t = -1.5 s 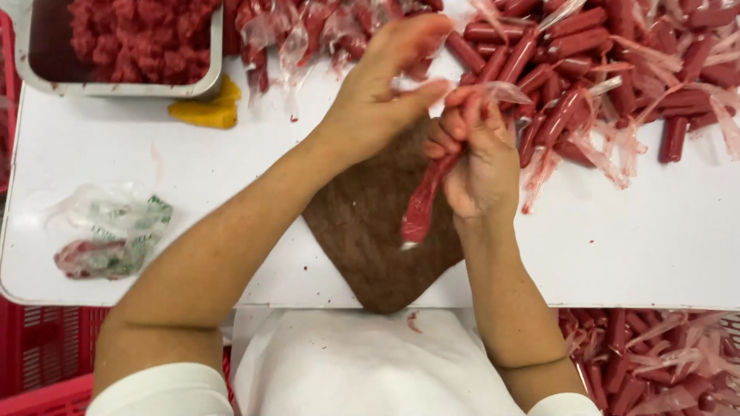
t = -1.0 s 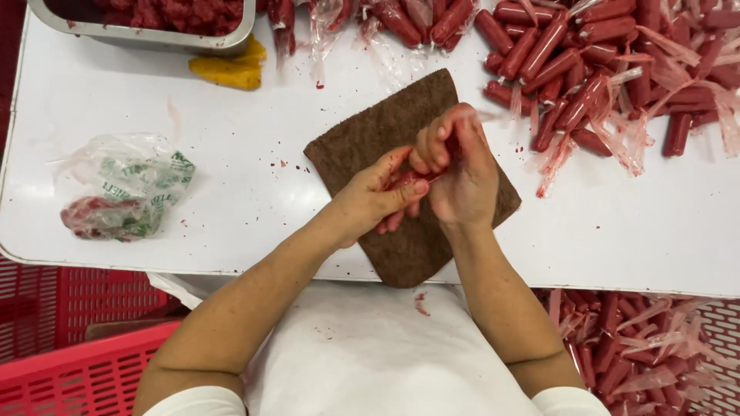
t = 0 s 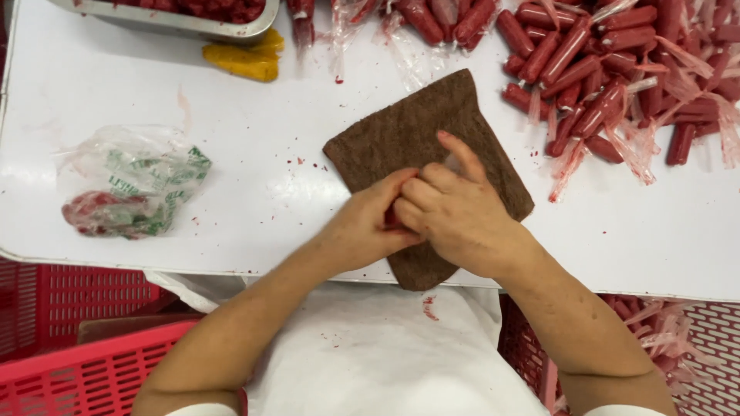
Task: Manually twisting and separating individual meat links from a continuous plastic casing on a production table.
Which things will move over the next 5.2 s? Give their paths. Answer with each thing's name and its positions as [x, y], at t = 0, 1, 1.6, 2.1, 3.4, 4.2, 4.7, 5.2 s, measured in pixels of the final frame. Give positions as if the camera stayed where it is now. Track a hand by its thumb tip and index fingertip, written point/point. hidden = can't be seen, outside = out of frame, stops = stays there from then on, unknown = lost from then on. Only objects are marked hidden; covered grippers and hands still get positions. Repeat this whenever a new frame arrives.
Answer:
red sausage in clear plastic casing: [393, 215] [279, 193] [390, 148] [411, 196] [437, 218] [448, 198] [453, 204] [691, 27]
left hand: [416, 236]/[419, 176] [287, 180]/[302, 181] [376, 70]/[384, 84] [373, 238]/[386, 242] [442, 212]/[436, 218] [435, 200]/[437, 180] [464, 126]/[451, 135] [479, 41]/[474, 16]
right hand: [423, 193]/[415, 205] outside [389, 121]/[388, 150] [385, 239]/[389, 237] [459, 219]/[444, 233] [430, 196]/[455, 181] [458, 174]/[446, 182] [685, 64]/[677, 43]

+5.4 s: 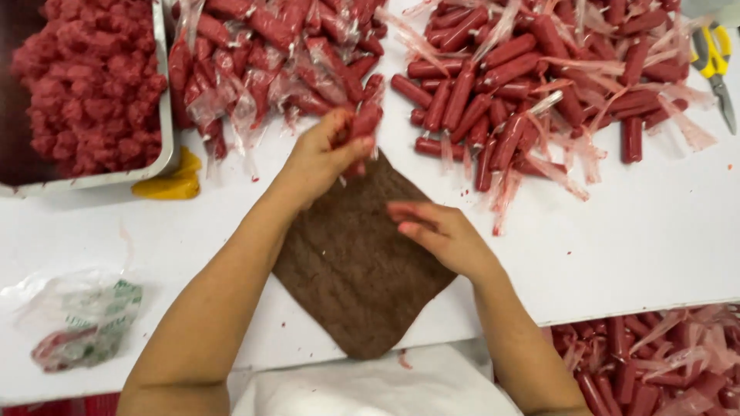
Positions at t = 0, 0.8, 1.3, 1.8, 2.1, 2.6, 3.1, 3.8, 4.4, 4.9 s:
red sausage in clear plastic casing: [350, 148] [281, 289] [266, 308] [231, 343] [204, 306] [60, 320] [212, 269] [311, 330] [297, 259] [318, 303]
left hand: [374, 143]/[368, 128] [314, 287]/[318, 282] [311, 303]/[301, 300] [280, 344]/[307, 306] [254, 314]/[267, 276] [136, 296]/[157, 291] [232, 250]/[249, 253] [327, 341]/[327, 348] [346, 282]/[347, 303] [361, 316]/[341, 288]
right hand: [399, 222]/[395, 195] [382, 267]/[353, 235] [332, 257]/[334, 275] [307, 280]/[327, 280] [266, 274]/[275, 266] [77, 114]/outside [275, 245]/[264, 263] [342, 343]/[346, 348] [343, 276]/[345, 279] [348, 299]/[344, 293]

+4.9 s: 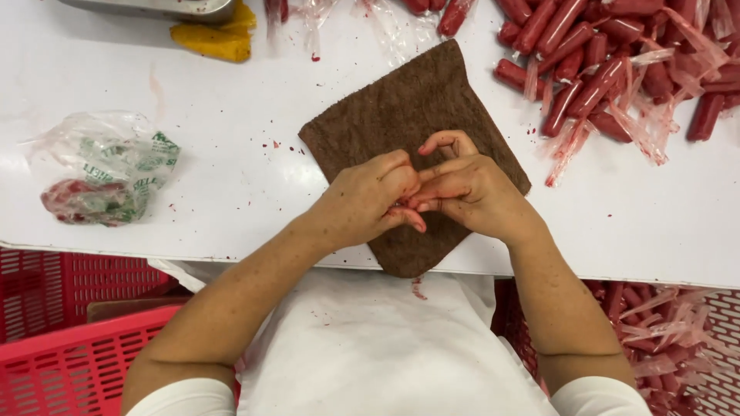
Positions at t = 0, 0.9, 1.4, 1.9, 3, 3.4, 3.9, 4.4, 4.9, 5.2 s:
red sausage in clear plastic casing: [407, 199] [406, 180] [420, 196] outside outside stops
red sausage in clear plastic casing: [454, 15] [454, 15] [454, 15] outside [381, 165] [374, 168] [378, 184] [373, 171] [426, 313] [390, 223]
left hand: [427, 228]/[408, 196] [398, 207]/[389, 175] [427, 200]/[422, 213] [475, 7]/outside [365, 181]/[375, 126] [391, 120]/[395, 74] [357, 13]/[376, 96] [343, 201]/[369, 228] [376, 287]/[374, 302] [409, 193]/[419, 199]
right hand: [414, 209]/[410, 202] [411, 162]/[430, 144] [410, 186]/[395, 160] outside [467, 62]/[444, 86] [400, 103]/[384, 124] [394, 165]/[381, 182] [364, 215]/[364, 215] [422, 313]/[412, 317] [440, 179]/[434, 189]

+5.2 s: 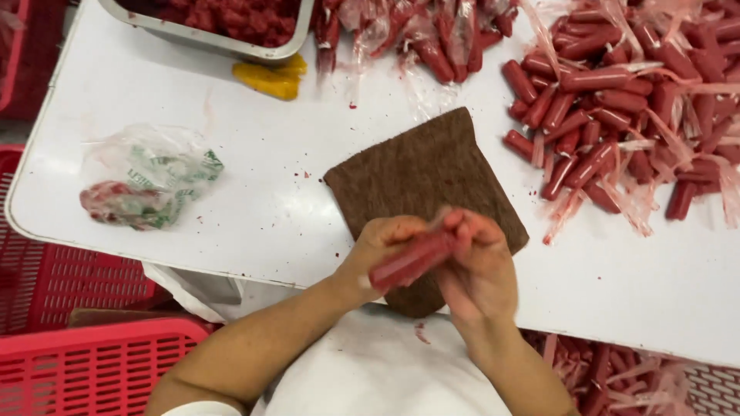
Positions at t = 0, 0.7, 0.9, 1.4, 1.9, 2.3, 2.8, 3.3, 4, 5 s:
red sausage in clear plastic casing: [410, 261] [435, 216] [427, 241] [430, 214] [459, 228] outside [685, 201] [655, 196] [629, 200] [629, 200]
red sausage in clear plastic casing: hidden hidden hidden hidden hidden hidden hidden [426, 42] [456, 207] [397, 240]
left hand: [430, 235]/[438, 242] [432, 249]/[421, 235] [434, 278]/[426, 239] [429, 242]/[422, 205] [458, 168]/[453, 175] [426, 75]/[434, 70] [437, 93]/[432, 92] [420, 74]/[425, 71] [429, 216]/[423, 193] [412, 253]/[421, 224]
right hand: [460, 226]/[453, 235] [433, 238]/[426, 244] [428, 242]/[420, 247] [426, 217]/[445, 209] [452, 202]/[442, 212] [706, 149]/[701, 145] [419, 214]/[395, 198] [644, 232]/[646, 223] [566, 174]/[539, 153] [427, 222]/[421, 232]

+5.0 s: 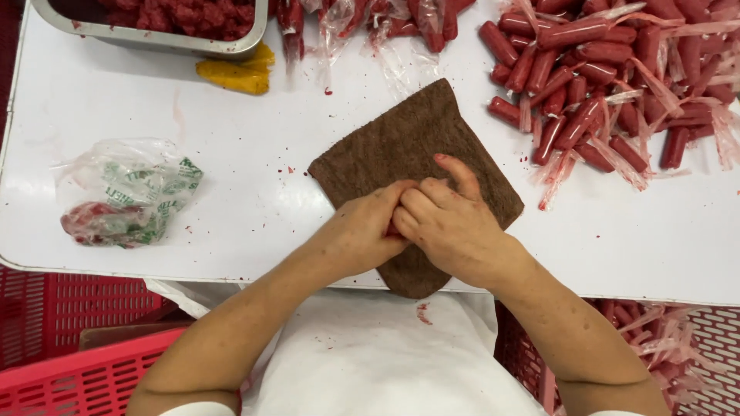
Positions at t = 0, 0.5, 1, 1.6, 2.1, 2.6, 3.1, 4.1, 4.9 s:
red sausage in clear plastic casing: [394, 225] [347, 216] [176, 203] [356, 168] [402, 205] [416, 226] [438, 228] [463, 206] [645, 9]
left hand: [411, 237]/[416, 206] [370, 254]/[380, 165] [233, 206]/[250, 211] [356, 105]/[361, 110] [393, 253]/[392, 267] [437, 237]/[444, 243] [436, 240]/[428, 234] [487, 182]/[483, 195] outside
right hand: [423, 204]/[418, 214] [399, 193]/[388, 198] outside [370, 149]/[360, 162] [385, 253]/[380, 246] [454, 218]/[456, 221] [449, 214]/[437, 237] [440, 200]/[437, 190] [651, 31]/outside

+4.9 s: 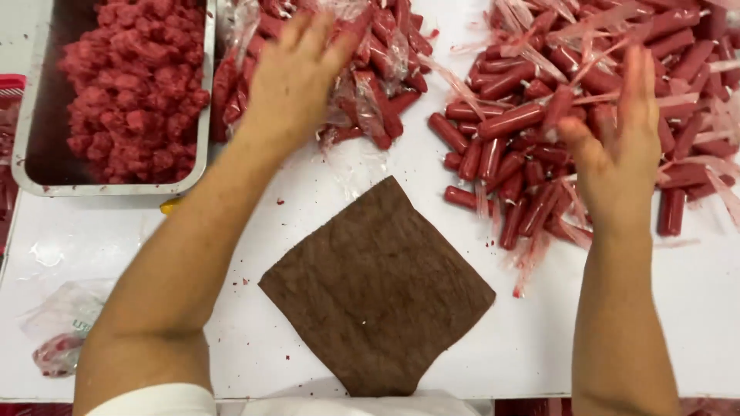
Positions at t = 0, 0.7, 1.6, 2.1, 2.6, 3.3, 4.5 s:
red sausage in clear plastic casing: [558, 110] [528, 154] hidden hidden hidden hidden hidden
red sausage in clear plastic casing: hidden [344, 316] [320, 326] [301, 333] [152, 380] [249, 264] [361, 336]
left hand: [322, 84]/[357, 44] [326, 329]/[342, 274] [346, 340]/[325, 322] [313, 369]/[330, 315] [158, 389]/[188, 381] [217, 248]/[229, 256] [350, 323]/[346, 318]
right hand: [561, 137]/[607, 63] [445, 246]/[416, 263] [344, 313]/[346, 321] [330, 308]/[335, 308] [35, 74]/[93, 48] [277, 251]/[283, 271] [373, 326]/[366, 338]

